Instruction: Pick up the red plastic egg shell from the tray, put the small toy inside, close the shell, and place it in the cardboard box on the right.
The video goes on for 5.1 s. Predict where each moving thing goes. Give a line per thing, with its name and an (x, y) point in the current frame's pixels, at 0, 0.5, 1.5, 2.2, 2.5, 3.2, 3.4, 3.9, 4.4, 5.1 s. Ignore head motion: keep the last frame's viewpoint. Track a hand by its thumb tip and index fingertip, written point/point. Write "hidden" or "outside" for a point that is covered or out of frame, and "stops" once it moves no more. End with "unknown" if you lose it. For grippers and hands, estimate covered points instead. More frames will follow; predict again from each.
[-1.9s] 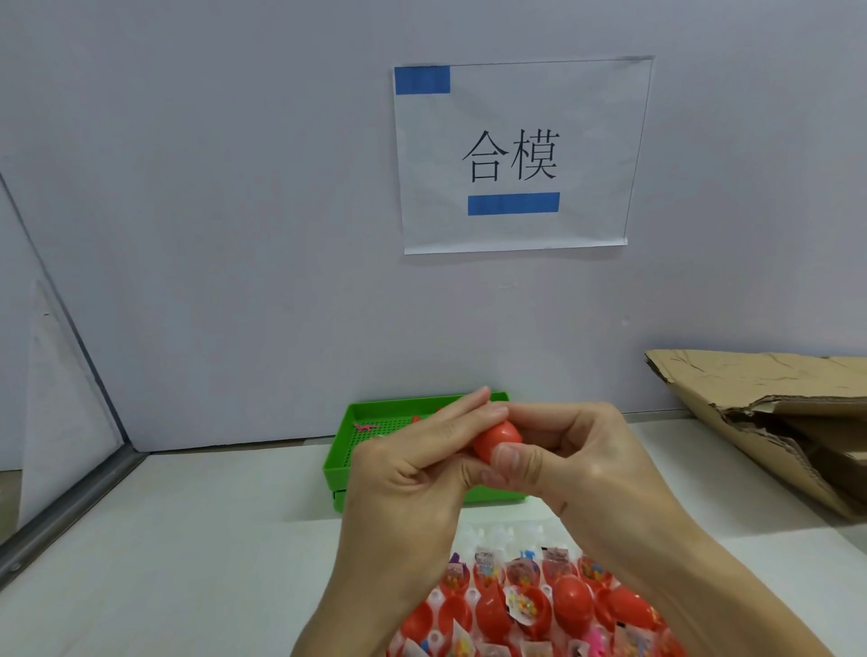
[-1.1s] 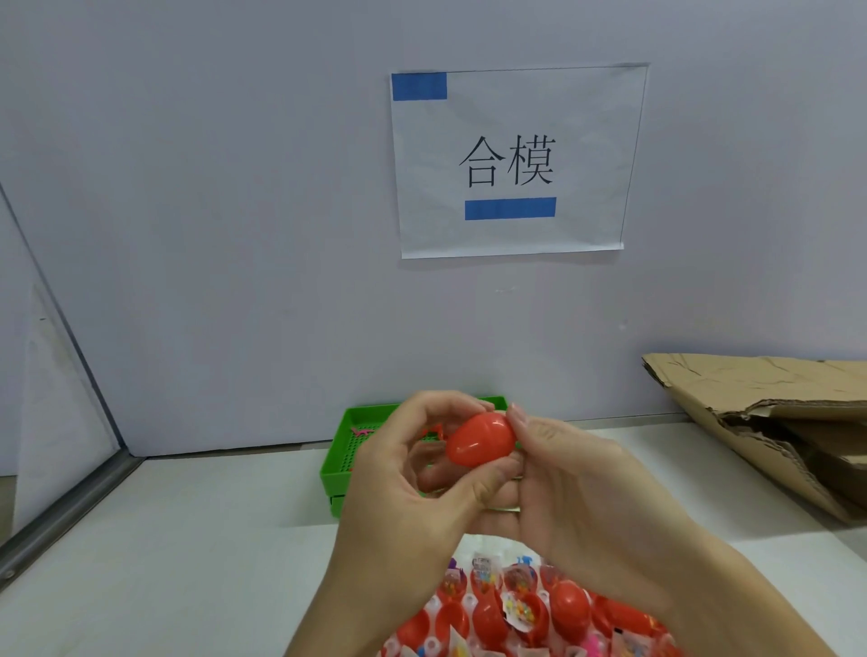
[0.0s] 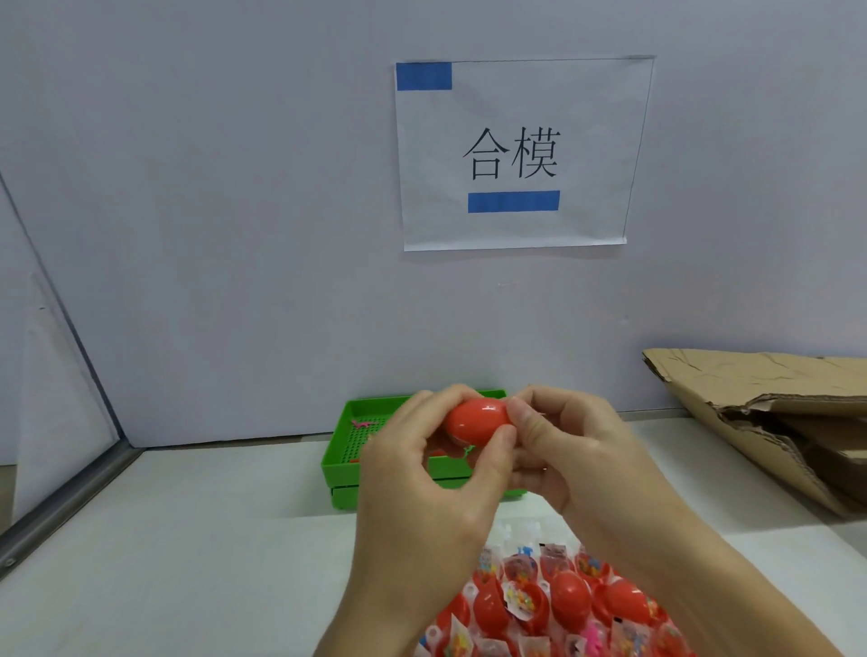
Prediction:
red plastic egg: (477, 421) (485, 402) (497, 411) (485, 427) (486, 426) (491, 440) (487, 433) (494, 430) (457, 428) (703, 347)
left hand: (526, 429)/(512, 413) (522, 414)/(513, 398) (517, 443)/(493, 405) (523, 446)/(507, 406) (495, 439)/(501, 390) (537, 449)/(530, 414) (531, 443)/(533, 409) (542, 476)/(503, 375) (508, 440)/(464, 422) (548, 481)/(495, 414)
right hand: (505, 403)/(480, 427) (510, 386)/(475, 432) (520, 408)/(480, 394) (492, 420)/(470, 408) (494, 433)/(472, 403) (492, 445)/(455, 439) (489, 440)/(457, 415) (500, 411)/(458, 425) (490, 405)/(478, 412) (709, 358)/(706, 357)

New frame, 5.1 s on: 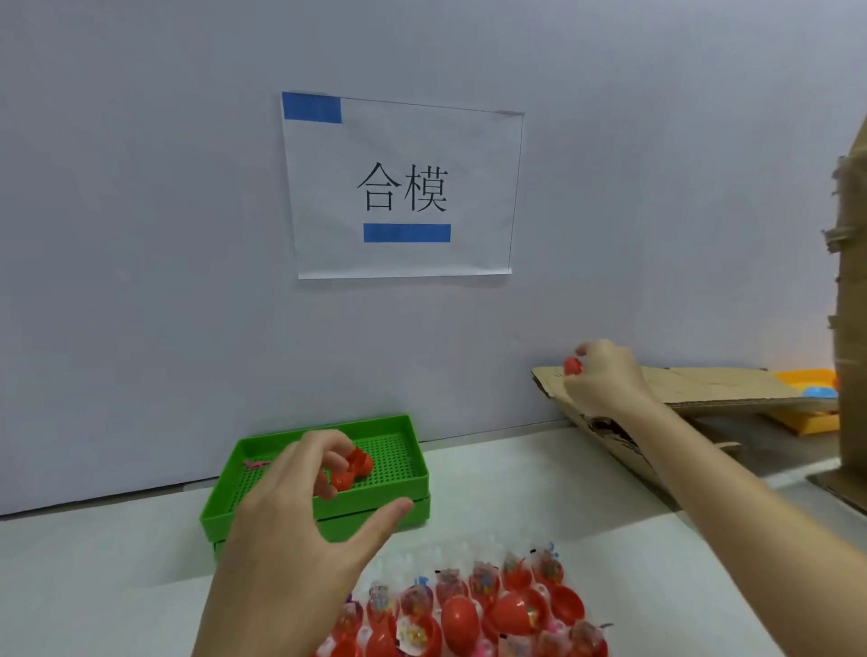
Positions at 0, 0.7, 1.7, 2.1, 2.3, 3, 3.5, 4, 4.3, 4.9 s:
red hinged plastic egg shell: hidden hidden hidden hidden outside outside outside (254, 651) (248, 599) (347, 546)
glossy red plastic egg: (461, 622) (461, 622) (456, 621) (457, 644) stops
small toy in clear packet: hidden hidden hidden hidden (265, 634) (265, 634) (263, 633) (260, 612) (295, 585) (370, 524)
left hand: (421, 516)/(374, 451) (383, 546)/(399, 562) (416, 592)/(419, 576) (379, 575)/(383, 562) (303, 561)/(311, 558) (252, 641)/outside outside (237, 651)/outside (213, 597)/(216, 583) (333, 516)/(343, 539)
right hand: (579, 376)/(578, 375) (460, 479)/(434, 496) (449, 644)/(417, 613) (477, 536)/(458, 521) (520, 486)/(507, 484) (300, 599)/(289, 589) (258, 635)/(243, 606) (258, 625)/(236, 609) (246, 599)/(241, 558) (351, 562)/(357, 534)

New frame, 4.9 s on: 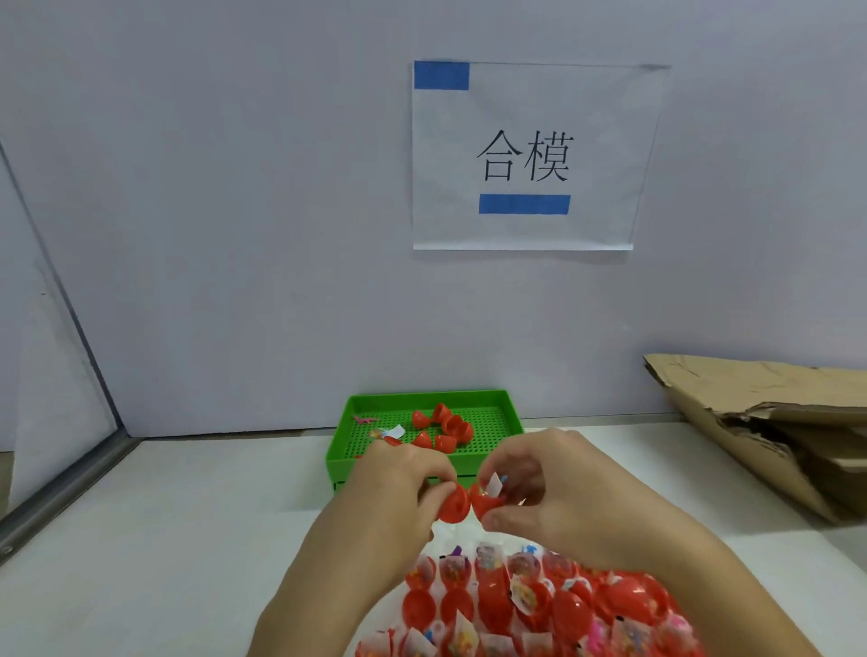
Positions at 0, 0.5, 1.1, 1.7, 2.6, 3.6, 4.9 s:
red hinged plastic egg shell: (470, 503) (526, 447) (520, 442) (513, 444) (538, 452) (547, 466) (576, 465)
small toy in clear packet: (493, 486) (551, 443) (541, 441) (506, 455) (509, 453) (526, 454) (544, 445)
left hand: (455, 473)/(464, 496) (506, 449)/(496, 473) (534, 460)/(532, 447) (542, 463)/(523, 446) (537, 479)/(523, 450) (559, 476)/(543, 450) (566, 467)/(564, 442)
right hand: (473, 518)/(478, 493) (528, 465)/(535, 429) (518, 465)/(527, 436) (539, 479)/(514, 455) (553, 460)/(537, 426) (544, 453)/(535, 416) (582, 444)/(549, 384)

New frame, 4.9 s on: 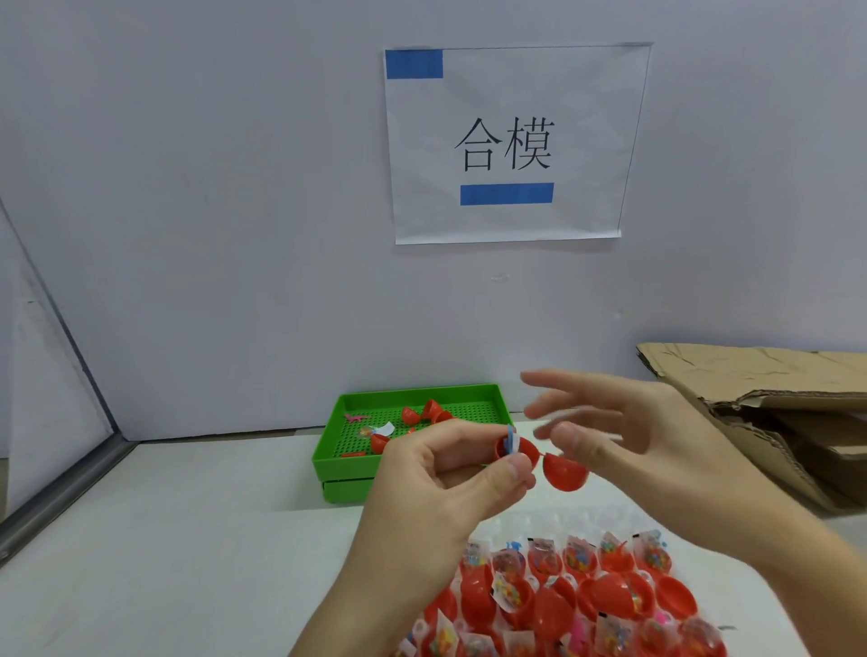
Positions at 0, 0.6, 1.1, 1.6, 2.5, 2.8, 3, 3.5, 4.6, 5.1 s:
red hinged plastic egg shell: (543, 462) (529, 445) (517, 450) (511, 454) (508, 445) (512, 446) (509, 450) (509, 445) (508, 452) (502, 461)
left hand: (533, 464)/(533, 438) (532, 466)/(526, 440) (529, 468)/(526, 446) (528, 473)/(525, 436) (526, 460)/(515, 440) (522, 459)/(524, 441) (529, 467)/(508, 428) (525, 467)/(516, 421) (527, 478)/(521, 418) (509, 473)/(525, 430)
right hand: (550, 440)/(519, 379) (556, 457)/(536, 421) (531, 460)/(512, 419) (527, 461)/(510, 430) (529, 453)/(515, 421) (531, 454)/(514, 418) (529, 457)/(512, 422) (529, 457)/(516, 422) (525, 461)/(517, 431) (517, 462)/(502, 440)

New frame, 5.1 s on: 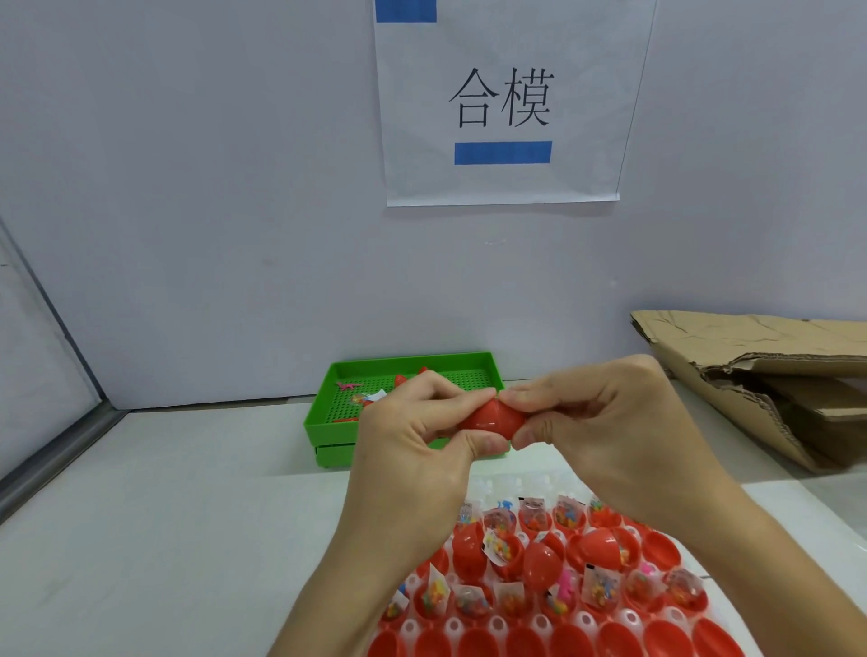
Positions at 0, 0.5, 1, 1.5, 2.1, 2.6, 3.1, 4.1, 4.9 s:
red hinged plastic egg shell: (494, 419) (489, 417) (484, 408) (492, 421) (487, 410) (493, 386) (500, 386) (490, 401) (498, 404)
left hand: (501, 431)/(518, 387) (491, 427)/(508, 404) (499, 415)/(519, 378) (493, 431)/(513, 391) (507, 421)/(515, 385) (504, 394)/(508, 361) (512, 409)/(497, 345) (480, 415)/(498, 369) (532, 423)/(529, 376)
right hand: (509, 421)/(495, 397) (504, 410)/(488, 401) (500, 413)/(479, 369) (516, 418)/(494, 399) (502, 417)/(495, 376) (518, 367)/(477, 390) (497, 417)/(483, 351) (492, 397)/(461, 379) (490, 413)/(465, 383)

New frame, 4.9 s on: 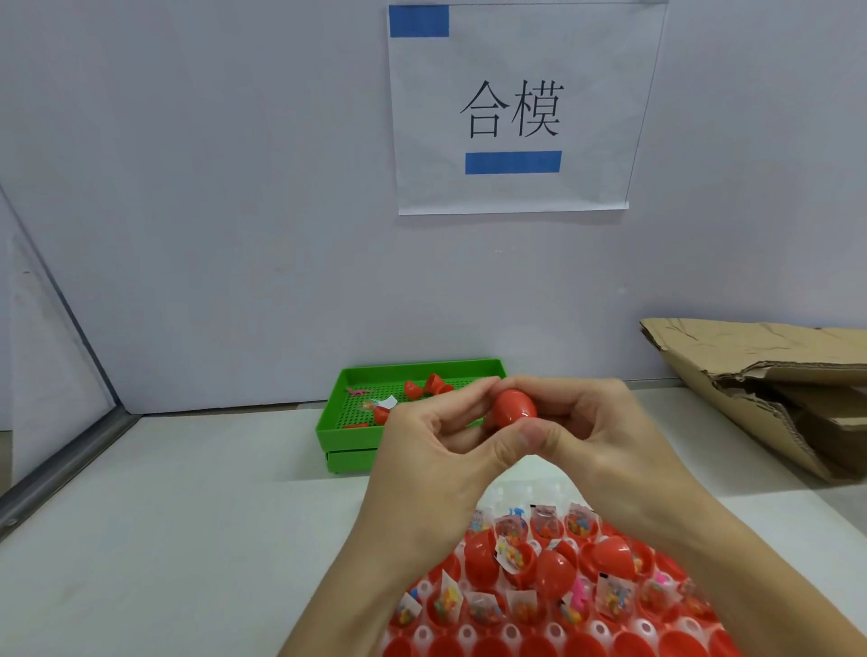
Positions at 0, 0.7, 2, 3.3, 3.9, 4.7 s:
red hinged plastic egg shell: (513, 410) (521, 398) (498, 401) (510, 401) (507, 410) (528, 409)
left hand: (548, 430)/(544, 383) (554, 429)/(518, 344) (518, 418)/(507, 377) (528, 429)/(518, 362) (504, 424)/(540, 381) (553, 424)/(555, 366)
right hand: (505, 420)/(480, 389) (515, 398)/(488, 367) (521, 389)/(508, 388) (511, 390)/(473, 388) (517, 385)/(468, 392) (539, 354)/(487, 405)

